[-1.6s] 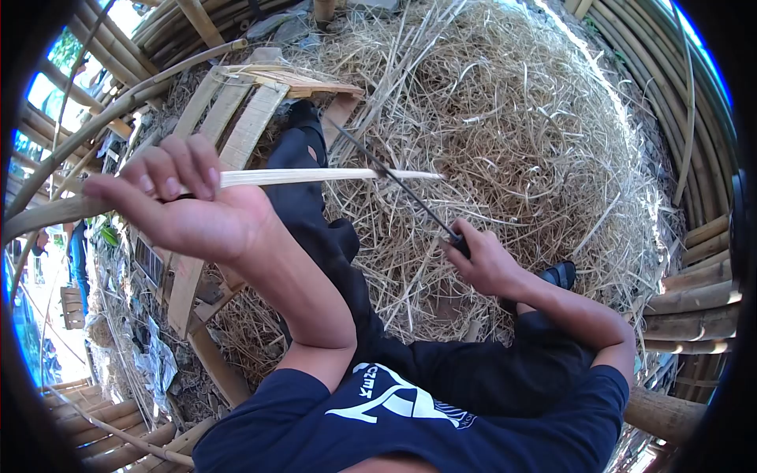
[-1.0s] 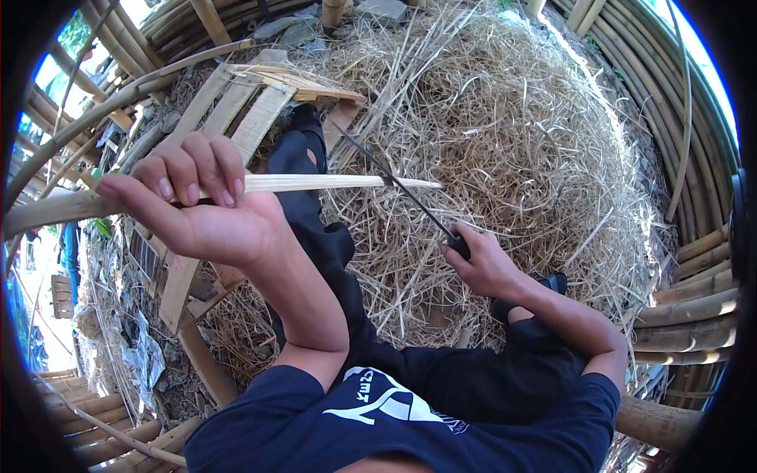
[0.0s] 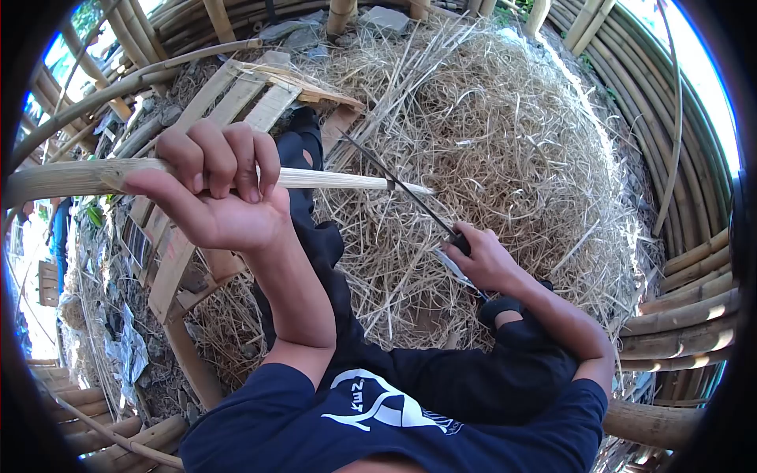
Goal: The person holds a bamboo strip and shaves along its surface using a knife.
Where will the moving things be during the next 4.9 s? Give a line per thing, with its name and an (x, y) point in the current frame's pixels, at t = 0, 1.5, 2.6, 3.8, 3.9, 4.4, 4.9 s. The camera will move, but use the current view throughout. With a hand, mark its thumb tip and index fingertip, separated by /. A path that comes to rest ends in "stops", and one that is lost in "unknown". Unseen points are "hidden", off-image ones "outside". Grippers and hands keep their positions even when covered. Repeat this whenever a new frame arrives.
long pale bamboo strip: (296, 179) (330, 171) stops
long knife with black handle: (414, 197) (423, 195) (408, 200) (397, 197) (427, 200) (426, 198) (408, 195)
left hand: (121, 187)/(199, 185) (147, 174)/(197, 112) (156, 170)/(191, 126) (159, 167)/(192, 121) (161, 159)/(189, 117) (156, 161)/(190, 119) (157, 166)/(193, 121)
right hand: (446, 244)/(456, 235) (445, 239)/(453, 238) (439, 251)/(445, 240) (431, 246)/(439, 237) (443, 243)/(450, 240) (442, 240)/(447, 241) (436, 242)/(441, 239)

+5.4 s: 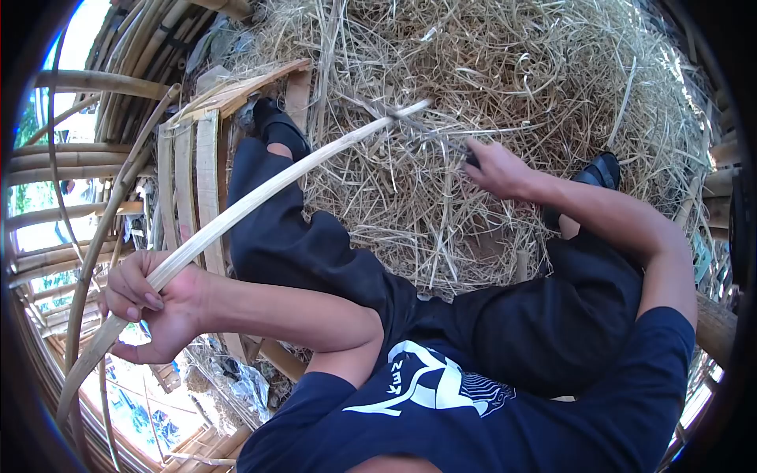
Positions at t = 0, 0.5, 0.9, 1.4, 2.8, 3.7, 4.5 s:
long pale bamboo strip: (232, 215) (236, 205) (234, 206) (230, 207) (205, 223) (133, 309) (161, 293)
long knife with black handle: (420, 128) (453, 125) (467, 124) (458, 132) (470, 118) (277, 186) (413, 123)
left hand: (113, 350)/(111, 313) (110, 341)/(118, 312) (111, 344)/(121, 311) (113, 336)/(106, 296) (110, 338)/(101, 298) (114, 313)/(124, 280) (103, 425)/(75, 376)
right hand: (464, 164)/(472, 157) (485, 157)/(492, 146) (498, 155)/(505, 148) (491, 166)/(502, 158) (509, 146)/(519, 139) (375, 321)/(427, 266) (473, 219)/(524, 191)

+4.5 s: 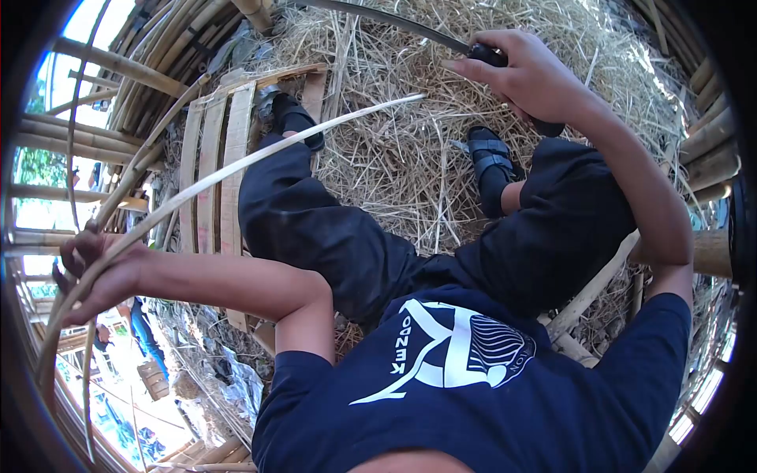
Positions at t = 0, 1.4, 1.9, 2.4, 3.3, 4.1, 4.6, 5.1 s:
long pale bamboo strip: (189, 193) hidden (195, 126) (182, 142) (161, 163) (151, 165) (162, 155) (132, 172)
long knife with black handle: (420, 30) hidden (491, 11) (391, 19) (326, 119) (299, 138) (310, 125) (284, 126)

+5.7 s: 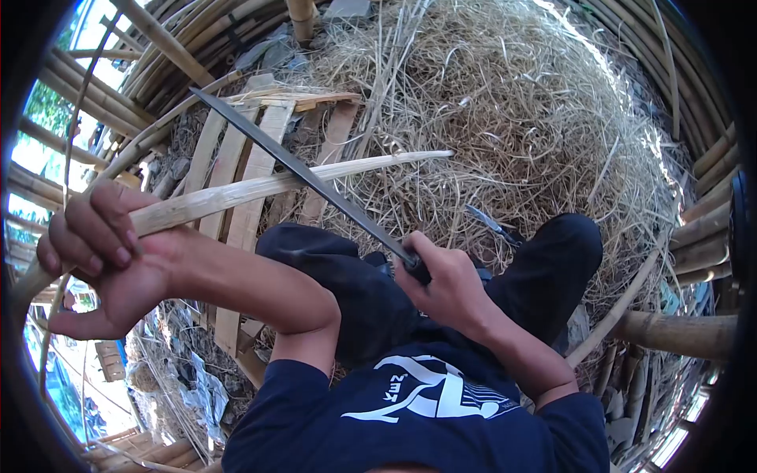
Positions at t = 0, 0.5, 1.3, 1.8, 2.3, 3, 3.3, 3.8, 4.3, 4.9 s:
long pale bamboo strip: (215, 199) (213, 192) (169, 221) (201, 265) (188, 260) (173, 312) (171, 333) (168, 307) (171, 308) (179, 323)
long knife with black handle: (325, 192) (332, 187) (409, 204) (369, 219) (275, 256) (298, 255) (321, 259) (291, 240) (267, 231) (293, 216)
left hand: (58, 333)/(57, 266) (53, 312)/(59, 254) (39, 316)/(62, 262) (72, 338)/(100, 321) (67, 332)/(98, 320) (72, 364)/(109, 352) (71, 373)/(109, 361) (52, 352)/(90, 327) (51, 352)/(90, 330) unknown
right hand: (406, 259)/(416, 251) (395, 267)/(407, 258) (428, 274)/(440, 270) (400, 288)/(411, 280) (362, 319)/(370, 308) (390, 334)/(399, 322) (405, 341)/(415, 332) (371, 332)/(384, 317) (368, 316)/(380, 304) (384, 312)/(402, 298)

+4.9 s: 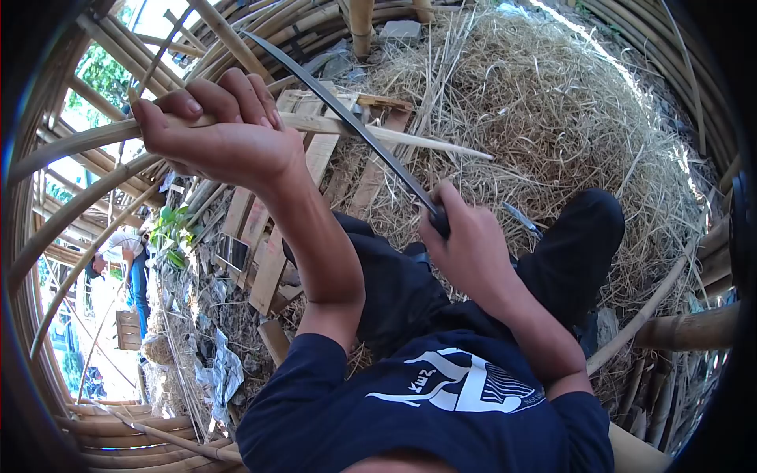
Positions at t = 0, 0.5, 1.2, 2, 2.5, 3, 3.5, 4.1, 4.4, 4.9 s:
long pale bamboo strip: (290, 122) (297, 130) (310, 130) (328, 117) (336, 115) (332, 120) (320, 108) (320, 87) (324, 65) (303, 60)
long knife with black handle: (364, 135) (385, 143) (431, 165) (375, 128) (402, 137) (402, 138) (374, 137) (461, 165) (381, 106) (387, 101)
left hand: (134, 115)/(199, 110) (135, 128)/(203, 130) (137, 133)/(207, 129) (140, 107)/(208, 106) (146, 96)/(209, 103) (142, 105)/(198, 112) (150, 87)/(196, 104) (154, 65)/(212, 78) (154, 35)/(228, 44) (158, 39)/(221, 47)
right hand: (427, 226)/(443, 215) (440, 224)/(452, 214) (454, 223)/(465, 220) (431, 195)/(441, 190) (445, 204)/(451, 198) (446, 202)/(451, 200) (427, 205)/(438, 200) (472, 221)/(480, 221) (434, 187)/(432, 130) (448, 169)/(435, 133)

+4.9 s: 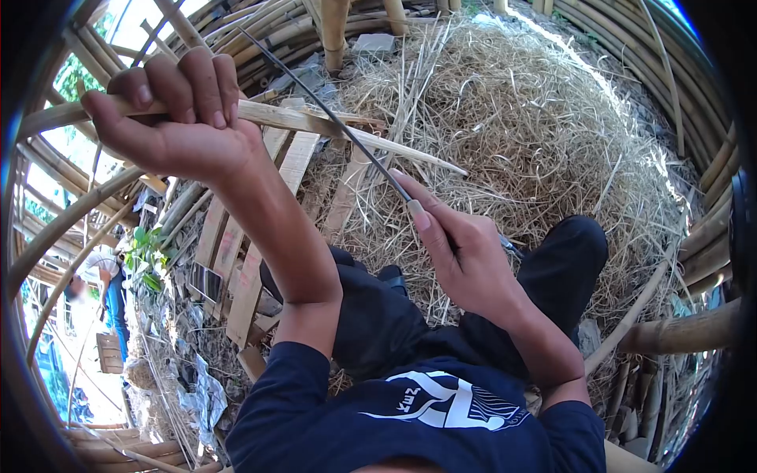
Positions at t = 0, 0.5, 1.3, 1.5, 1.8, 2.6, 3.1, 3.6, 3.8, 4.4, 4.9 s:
long pale bamboo strip: (254, 112) (259, 113) (264, 131) (261, 137) (269, 136) (277, 142) (281, 146) stops
long knife with black handle: (355, 142) (360, 141) (390, 163) (372, 168) (359, 164) (399, 181) (374, 173) (373, 173) (430, 183) (421, 179) (436, 193)
left hand: (89, 102)/(159, 103) (86, 111)/(158, 103) (91, 134)/(161, 141) (85, 152)/(156, 133) (97, 128)/(157, 144) (104, 138)/(153, 148) (98, 142)/(152, 147) (96, 145)/(147, 151) (101, 152)/(155, 160) (103, 144)/(153, 154) (100, 153)/(146, 155)
right hand: (422, 218)/(408, 176) (433, 215)/(421, 181) (435, 222)/(422, 189) (428, 226)/(415, 190) (422, 229)/(409, 192) (433, 231)/(426, 203) (426, 230)/(420, 199) (425, 228)/(420, 205) (446, 224)/(445, 209) (440, 221)/(440, 204) (450, 230)/(451, 225)

